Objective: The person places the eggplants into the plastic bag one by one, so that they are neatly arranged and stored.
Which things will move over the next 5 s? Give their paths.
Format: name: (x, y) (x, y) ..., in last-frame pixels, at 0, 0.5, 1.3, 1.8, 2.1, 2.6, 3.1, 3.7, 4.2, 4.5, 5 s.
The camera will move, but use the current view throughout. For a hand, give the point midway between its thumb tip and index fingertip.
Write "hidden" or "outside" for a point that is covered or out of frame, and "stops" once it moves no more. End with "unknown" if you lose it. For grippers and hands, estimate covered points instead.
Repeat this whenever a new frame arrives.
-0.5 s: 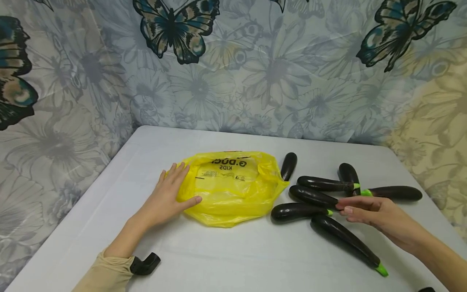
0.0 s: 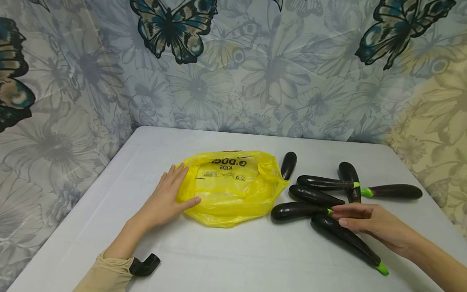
dark purple eggplant: (347, 239) (347, 239) (347, 239) (347, 240) (347, 239) (350, 236) (340, 229) (333, 214) (321, 190) (304, 183) (236, 177)
right hand: (346, 217) (341, 221) (341, 224) (341, 225) (344, 223) (344, 217) (339, 209) (337, 196) (326, 173) (312, 165) (247, 159)

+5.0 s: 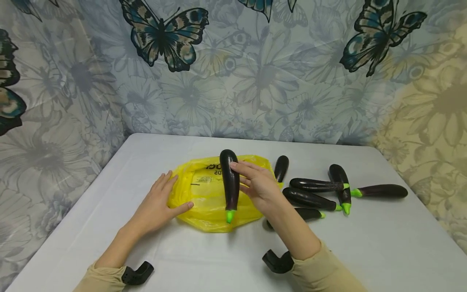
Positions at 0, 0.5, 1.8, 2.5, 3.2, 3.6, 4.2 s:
dark purple eggplant: (231, 181) (215, 173) (202, 189) (197, 189) (189, 189) stops
right hand: (240, 163) (227, 158) (211, 177) (206, 183) (199, 186) (199, 187) (200, 192)

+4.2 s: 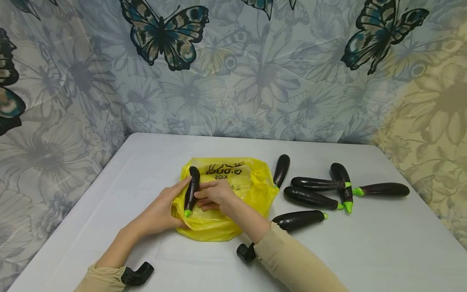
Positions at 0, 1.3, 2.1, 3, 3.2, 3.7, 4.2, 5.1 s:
right hand: (201, 191) (209, 190) (207, 194) (238, 184) (256, 183) (308, 185) (321, 176) (321, 203)

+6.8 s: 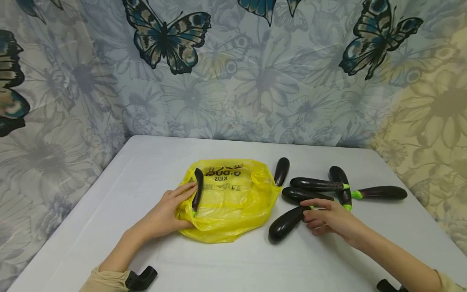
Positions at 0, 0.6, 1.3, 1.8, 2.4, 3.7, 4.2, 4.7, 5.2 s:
dark purple eggplant: (287, 223) (284, 226) (297, 223) (300, 221) (292, 212) (284, 200) (255, 196) (221, 190) (210, 196)
right hand: (309, 209) (303, 209) (306, 205) (306, 200) (299, 190) (289, 179) (262, 175) (230, 173) (217, 180)

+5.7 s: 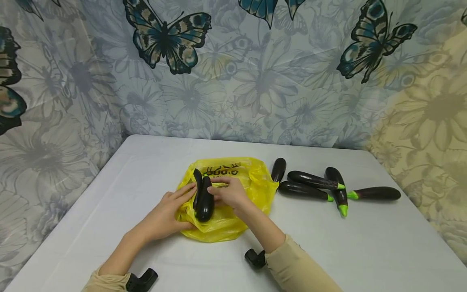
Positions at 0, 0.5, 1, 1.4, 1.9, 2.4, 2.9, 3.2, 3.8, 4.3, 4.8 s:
right hand: (214, 185) (213, 191) (213, 195) (213, 195) (213, 197) (212, 199) (213, 198) (214, 196) (216, 194) (218, 191) (221, 188)

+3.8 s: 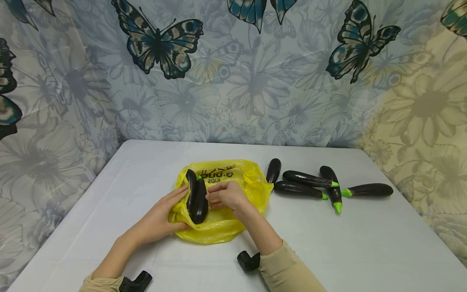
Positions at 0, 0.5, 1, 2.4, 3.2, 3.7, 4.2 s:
right hand: (212, 195) (213, 192) (216, 188) (238, 166) (277, 155) (309, 164) (298, 159)

